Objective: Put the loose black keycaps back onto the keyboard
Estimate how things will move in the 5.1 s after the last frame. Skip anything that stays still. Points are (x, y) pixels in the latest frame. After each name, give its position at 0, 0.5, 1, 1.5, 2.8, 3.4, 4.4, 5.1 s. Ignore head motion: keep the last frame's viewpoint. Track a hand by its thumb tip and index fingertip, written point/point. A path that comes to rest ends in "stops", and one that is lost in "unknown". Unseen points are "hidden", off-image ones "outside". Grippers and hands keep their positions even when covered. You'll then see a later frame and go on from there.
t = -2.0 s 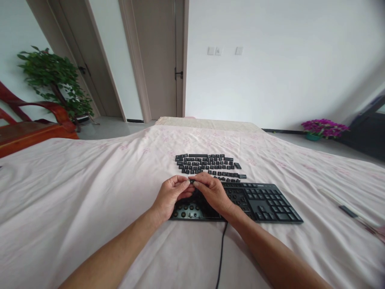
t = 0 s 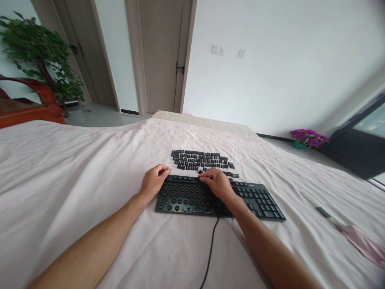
right hand: (202, 178)/(199, 177) (199, 178)/(196, 178) (201, 183)/(196, 180) (208, 177)/(199, 175) (202, 167)/(201, 170) stops

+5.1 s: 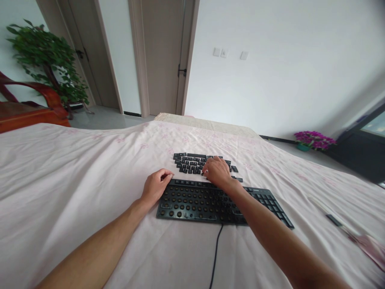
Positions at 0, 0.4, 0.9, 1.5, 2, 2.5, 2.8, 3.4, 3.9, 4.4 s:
black keycap: (204, 175) (205, 174) (208, 178) (206, 177) (205, 177) (205, 177) (205, 175) (204, 184) stops
right hand: (206, 172)/(204, 173) (207, 169)/(203, 171) (210, 176)/(209, 177) (207, 176)/(206, 177) (207, 177)/(206, 178) (206, 177)/(205, 178) (208, 176)/(206, 176) (207, 183)/(205, 183) (207, 184)/(205, 185) (211, 191)/(204, 189)

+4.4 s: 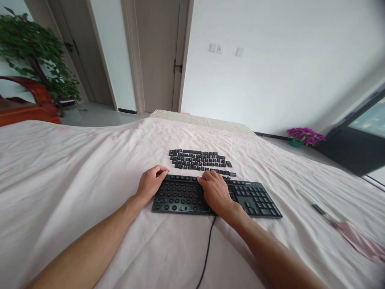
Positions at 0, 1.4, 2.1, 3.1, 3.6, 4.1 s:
right hand: (205, 185)/(199, 184) (205, 172)/(206, 173) (205, 171)/(203, 174) (209, 180)/(206, 178) (207, 179)/(204, 179) (210, 185)/(203, 179)

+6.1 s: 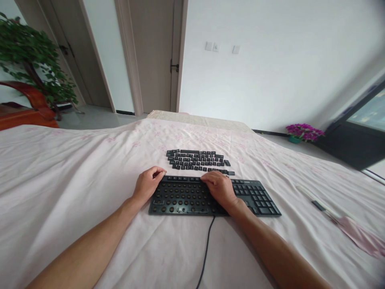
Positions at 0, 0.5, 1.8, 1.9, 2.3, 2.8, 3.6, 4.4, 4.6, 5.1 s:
right hand: (206, 179)/(201, 180) (207, 180)/(202, 181) (212, 182)/(200, 183) (212, 183)/(200, 183) (224, 173)/(214, 170) (214, 171)/(210, 175) (208, 172)/(208, 174) (208, 174)/(206, 174) (209, 173)/(206, 173) (209, 178)/(207, 178)

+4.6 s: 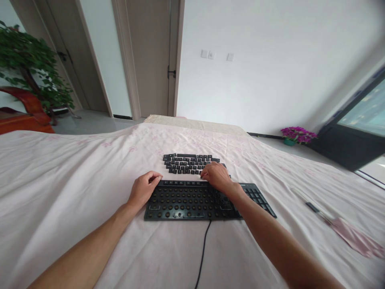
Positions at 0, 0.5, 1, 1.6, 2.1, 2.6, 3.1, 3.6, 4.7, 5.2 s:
right hand: (205, 176)/(203, 177) (205, 182)/(203, 182) (204, 182)/(202, 184) (210, 191)/(200, 184) (209, 183)/(201, 183) (206, 183)/(203, 182) (206, 183)/(201, 185) (207, 183)/(202, 186) (207, 183)/(202, 186) (210, 185)/(202, 187)

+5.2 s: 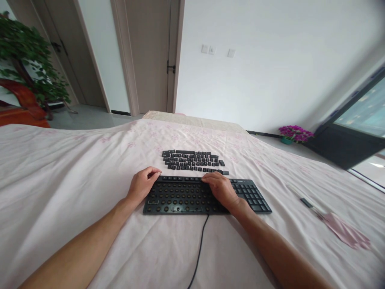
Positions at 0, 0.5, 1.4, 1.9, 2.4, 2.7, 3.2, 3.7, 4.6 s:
right hand: (208, 180)/(201, 182) (204, 180)/(200, 181) (205, 178)/(201, 182) (204, 178)/(200, 181) (208, 180)/(199, 183) (213, 185)/(198, 183) (217, 171)/(213, 171) (209, 173)/(209, 174) (247, 176)/(245, 181)

